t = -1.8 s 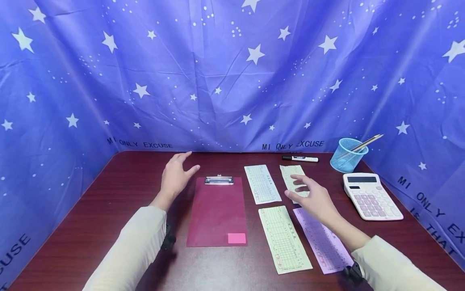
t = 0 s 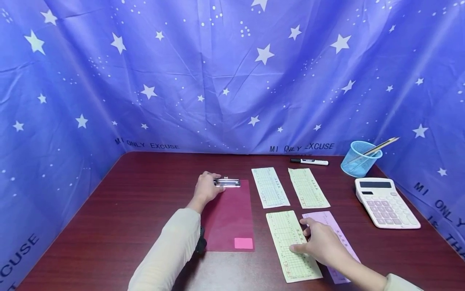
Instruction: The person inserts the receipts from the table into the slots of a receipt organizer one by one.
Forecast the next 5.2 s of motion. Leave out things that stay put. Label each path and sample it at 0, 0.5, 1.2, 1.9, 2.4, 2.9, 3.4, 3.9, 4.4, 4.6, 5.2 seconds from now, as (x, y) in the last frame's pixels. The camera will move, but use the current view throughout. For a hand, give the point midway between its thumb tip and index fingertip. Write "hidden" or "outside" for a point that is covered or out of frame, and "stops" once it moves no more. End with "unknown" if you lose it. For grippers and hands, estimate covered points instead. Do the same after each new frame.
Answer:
pale yellow receipt: (293, 245) (294, 245) (295, 244) (294, 245) (293, 246) (293, 245) (292, 242) (295, 237) (292, 236) (293, 234) (287, 231)
right hand: (300, 236) (299, 237) (298, 235) (300, 235) (299, 237) (299, 235) (301, 232) (306, 229) (300, 229) (300, 223) (294, 221)

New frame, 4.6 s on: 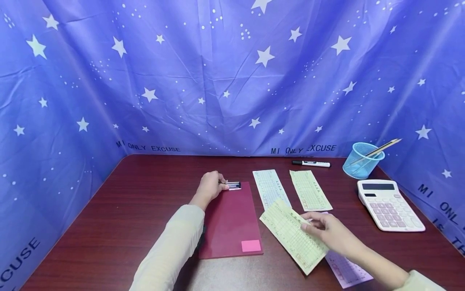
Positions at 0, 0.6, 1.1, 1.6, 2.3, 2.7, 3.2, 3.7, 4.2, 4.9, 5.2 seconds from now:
pale yellow receipt: (295, 237) (289, 235) (277, 250) (277, 244) (258, 226) (245, 220) (242, 224) (241, 221) (235, 217) (229, 209) (229, 205)
right hand: (302, 226) (296, 224) (294, 232) (297, 236) (272, 210) (258, 206) (255, 210) (254, 230) (249, 223) (238, 215) (236, 211)

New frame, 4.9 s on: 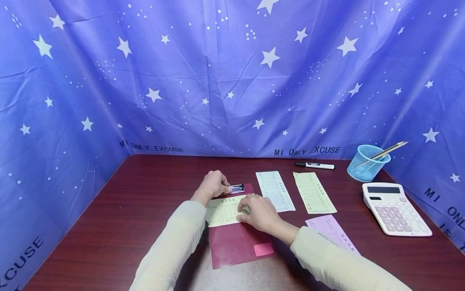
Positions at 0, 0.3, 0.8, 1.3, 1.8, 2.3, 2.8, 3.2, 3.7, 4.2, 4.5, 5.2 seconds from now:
pale yellow receipt: (232, 210) (232, 206) (231, 203) stops
right hand: (242, 217) (240, 213) (239, 210) (238, 205) stops

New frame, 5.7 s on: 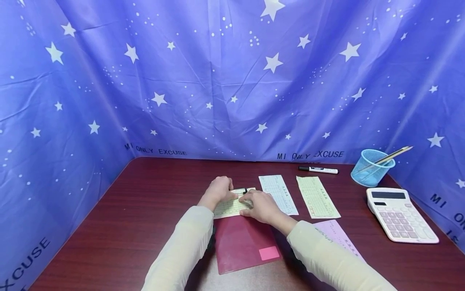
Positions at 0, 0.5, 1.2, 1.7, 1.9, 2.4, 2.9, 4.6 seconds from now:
purple receipt: (341, 243) (341, 243) (341, 243) (341, 243) (341, 243) (341, 243) (341, 243) (360, 261)
right hand: (243, 209) (243, 209) (244, 209) (253, 202) (275, 200) (321, 214) (357, 237) (364, 273)

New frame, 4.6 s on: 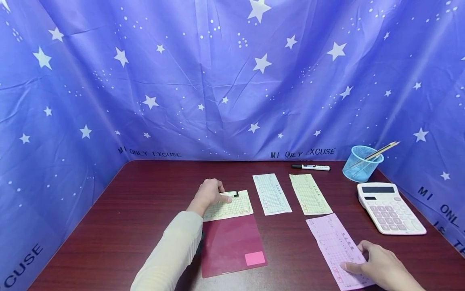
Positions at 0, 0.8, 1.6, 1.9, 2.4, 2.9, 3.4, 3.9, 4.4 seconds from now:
pale yellow receipt: (226, 205) (226, 205) (226, 205) (226, 206) (230, 200) (231, 199) (229, 201) (231, 200) (238, 195)
purple receipt: (339, 251) (344, 237) (280, 203) (258, 202) (232, 217) (226, 215) (225, 217) (225, 215) (224, 209)
right hand: (356, 267) (366, 241) (310, 204) (281, 200) (253, 212) (245, 210) (240, 215) (239, 218) (236, 211)

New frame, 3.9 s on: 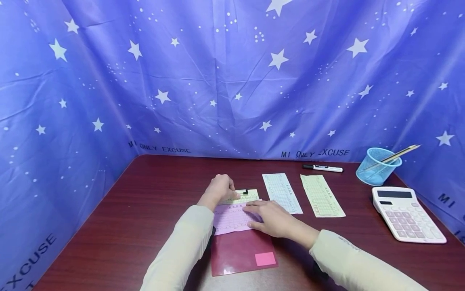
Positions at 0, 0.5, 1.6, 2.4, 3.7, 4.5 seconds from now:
pale yellow receipt: (240, 199) (248, 194) (251, 193) (251, 191) hidden hidden
purple receipt: (241, 217) (239, 211) (237, 209) (236, 206) stops
right hand: (249, 217) (246, 210) (243, 209) (243, 207) (244, 210) (245, 212)

